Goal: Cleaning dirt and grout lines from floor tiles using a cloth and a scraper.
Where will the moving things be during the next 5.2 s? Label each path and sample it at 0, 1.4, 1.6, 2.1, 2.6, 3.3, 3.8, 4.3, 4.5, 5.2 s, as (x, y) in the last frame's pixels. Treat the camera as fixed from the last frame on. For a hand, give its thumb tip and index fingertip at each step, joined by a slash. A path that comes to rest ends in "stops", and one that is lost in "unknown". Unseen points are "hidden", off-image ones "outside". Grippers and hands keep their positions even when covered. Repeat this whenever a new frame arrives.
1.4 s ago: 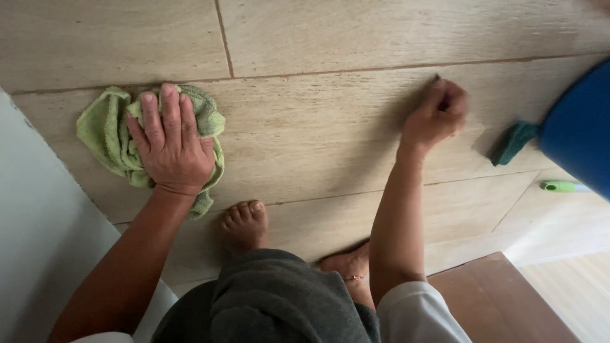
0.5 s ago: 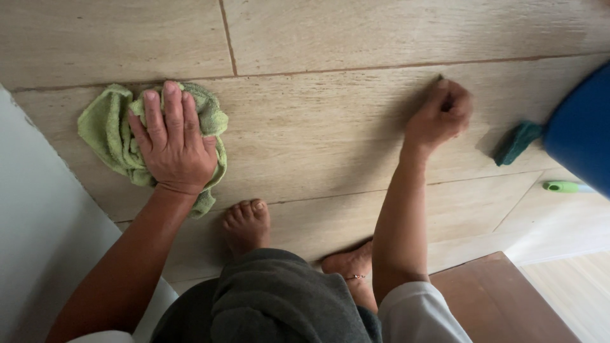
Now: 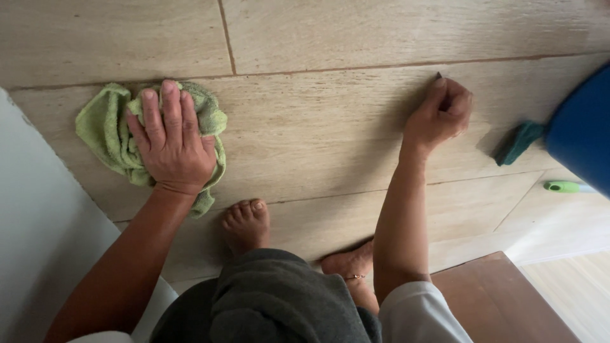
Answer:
light green cloth: (151, 140) (152, 140) (152, 140) (155, 138) (152, 136) (213, 118) (357, 116) (133, 194) (132, 192) (128, 192)
small dark scraping blade: (439, 76) (429, 74) (428, 74) (429, 73) (420, 70) (487, 120) (499, 164) (410, 89) (403, 84) (410, 84)
left hand: (201, 127)/(183, 91) (196, 127)/(182, 90) (195, 126)/(182, 90) (194, 126)/(182, 90) (200, 126)/(183, 89) (294, 96)/(278, 57) (379, 176)/(409, 159) (185, 182)/(177, 158) (183, 181)/(175, 157) (180, 181)/(174, 155)
right hand: (444, 81)/(439, 90) (433, 77)/(428, 87) (432, 78)/(429, 86) (434, 78)/(429, 86) (424, 74)/(421, 84) (492, 125)/(478, 141) (511, 163)/(503, 171) (412, 95)/(412, 95) (407, 90)/(405, 90) (414, 91)/(409, 90)

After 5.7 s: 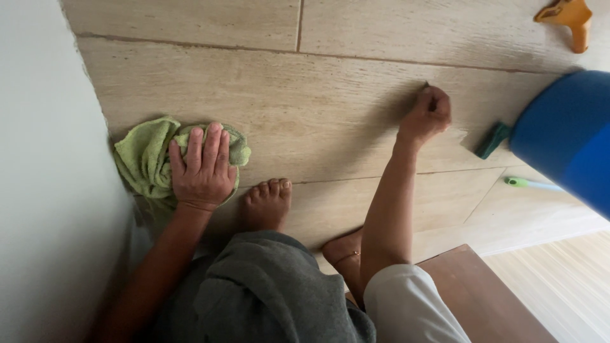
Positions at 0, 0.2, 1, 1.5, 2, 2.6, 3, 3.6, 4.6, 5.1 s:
light green cloth: (174, 162) (174, 163) (173, 162) (173, 163) (173, 161) (173, 161) (172, 162) (171, 160) (179, 160) (207, 149)
small dark scraping blade: (427, 85) (429, 85) (424, 82) (426, 85) (436, 85) (432, 83) (410, 75) (402, 70) (417, 61) (471, 142)
left hand: (224, 156)/(223, 130) (223, 156)/(222, 130) (225, 158)/(221, 130) (224, 157)/(222, 130) (225, 156)/(222, 128) (225, 156)/(222, 129) (225, 156)/(223, 129) (224, 156)/(222, 128) (232, 159)/(221, 133) (259, 125)/(251, 89)
right hand: (429, 91)/(426, 90) (432, 91)/(430, 90) (426, 89)/(423, 88) (429, 91)/(427, 90) (440, 91)/(436, 90) (435, 87)/(433, 87) (415, 82)/(410, 81) (405, 78)/(402, 76) (419, 67)/(421, 61) (470, 148)/(468, 149)

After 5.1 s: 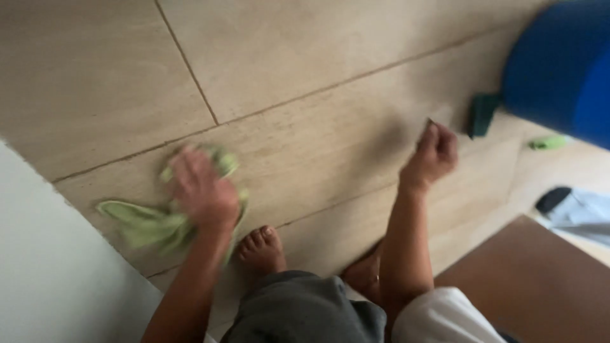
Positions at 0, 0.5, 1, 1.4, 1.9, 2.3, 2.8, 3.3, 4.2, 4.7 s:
light green cloth: (176, 212) (359, 88) (131, 189) (292, 119) (129, 248) (127, 246) (120, 246) stops
small dark scraping blade: (430, 122) (463, 155) (438, 153) (441, 140) (293, 79) (284, 78) (294, 74) (292, 74) (286, 72) (285, 73)
left hand: (220, 175)/(199, 151) (414, 98)/(433, 69) (152, 137)/(107, 130) (346, 140)/(359, 117) (180, 232)/(168, 213) (178, 231)/(167, 210) (173, 227)/(163, 208) stops
right hand: (432, 128)/(430, 130) (478, 148)/(474, 151) (451, 144)/(452, 148) (451, 131)/(450, 132) (300, 82)/(300, 81) (289, 84)/(286, 82) (297, 80)/(292, 78) (297, 78)/(296, 76) (293, 76)/(293, 73) (291, 78)/(289, 77)

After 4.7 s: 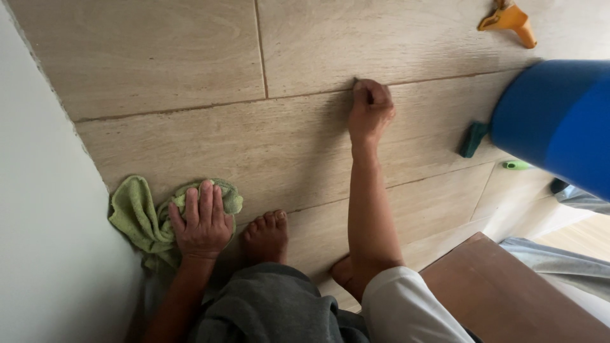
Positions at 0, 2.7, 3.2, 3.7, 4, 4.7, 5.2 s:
light green cloth: (168, 219) hidden hidden (234, 171) (189, 135) (358, 126) (227, 128)
small dark scraping blade: (357, 80) (374, 95) (432, 90) (475, 91) (462, 132) (464, 158) (437, 165)
right hand: (363, 85)/(361, 84) (379, 102)/(375, 100) (446, 83)/(445, 73) (495, 78)/(492, 79) (474, 124)/(472, 124) (474, 153)/(474, 155) (445, 159)/(444, 159)

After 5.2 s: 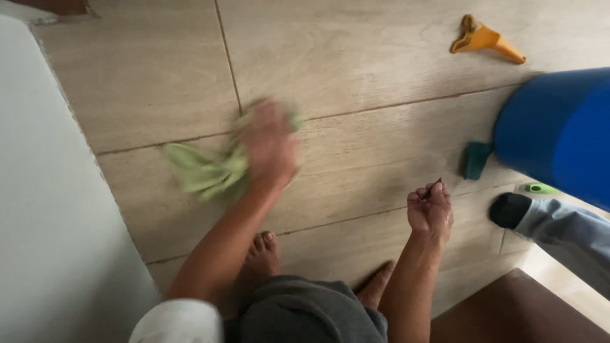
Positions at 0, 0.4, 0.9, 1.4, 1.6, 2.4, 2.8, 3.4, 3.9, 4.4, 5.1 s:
light green cloth: (227, 160) (263, 158) (172, 236) (167, 236) (166, 234) (168, 232) stops
small dark scraping blade: (433, 189) (410, 174) (328, 127) (328, 127) (329, 127) (319, 124) (407, 44) (335, 126) (327, 122) stops
left hand: (296, 140)/(279, 106) (313, 182)/(320, 162) (219, 231)/(213, 208) (217, 230)/(212, 207) (215, 229)/(211, 206) (217, 227)/(213, 206) stops
right hand: (441, 183)/(439, 183) (418, 166)/(416, 173) (331, 129)/(332, 130) (331, 129)/(332, 129) (332, 129)/(333, 130) (332, 126)/(330, 127) (420, 43)/(410, 41) (337, 128)/(338, 127) (329, 127)/(330, 126) stops

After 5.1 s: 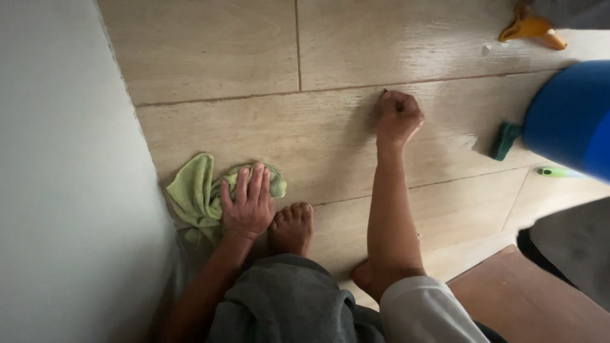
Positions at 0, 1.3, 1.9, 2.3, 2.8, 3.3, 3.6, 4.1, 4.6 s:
small dark scraping blade: (385, 91) hidden (421, 119) (372, 104) (370, 99) (364, 97) (364, 98) (370, 97) (377, 99)
orange plastic scraper: (533, 29) (516, 42) (451, 115) stops
right hand: (387, 97)/(387, 96) (524, 59)/(528, 62) (426, 112)/(428, 112) (376, 107)/(376, 108) (371, 102)/(372, 104) (368, 100)/(368, 103) (369, 101)/(370, 103) (370, 100)/(371, 102) (383, 102)/(384, 105)

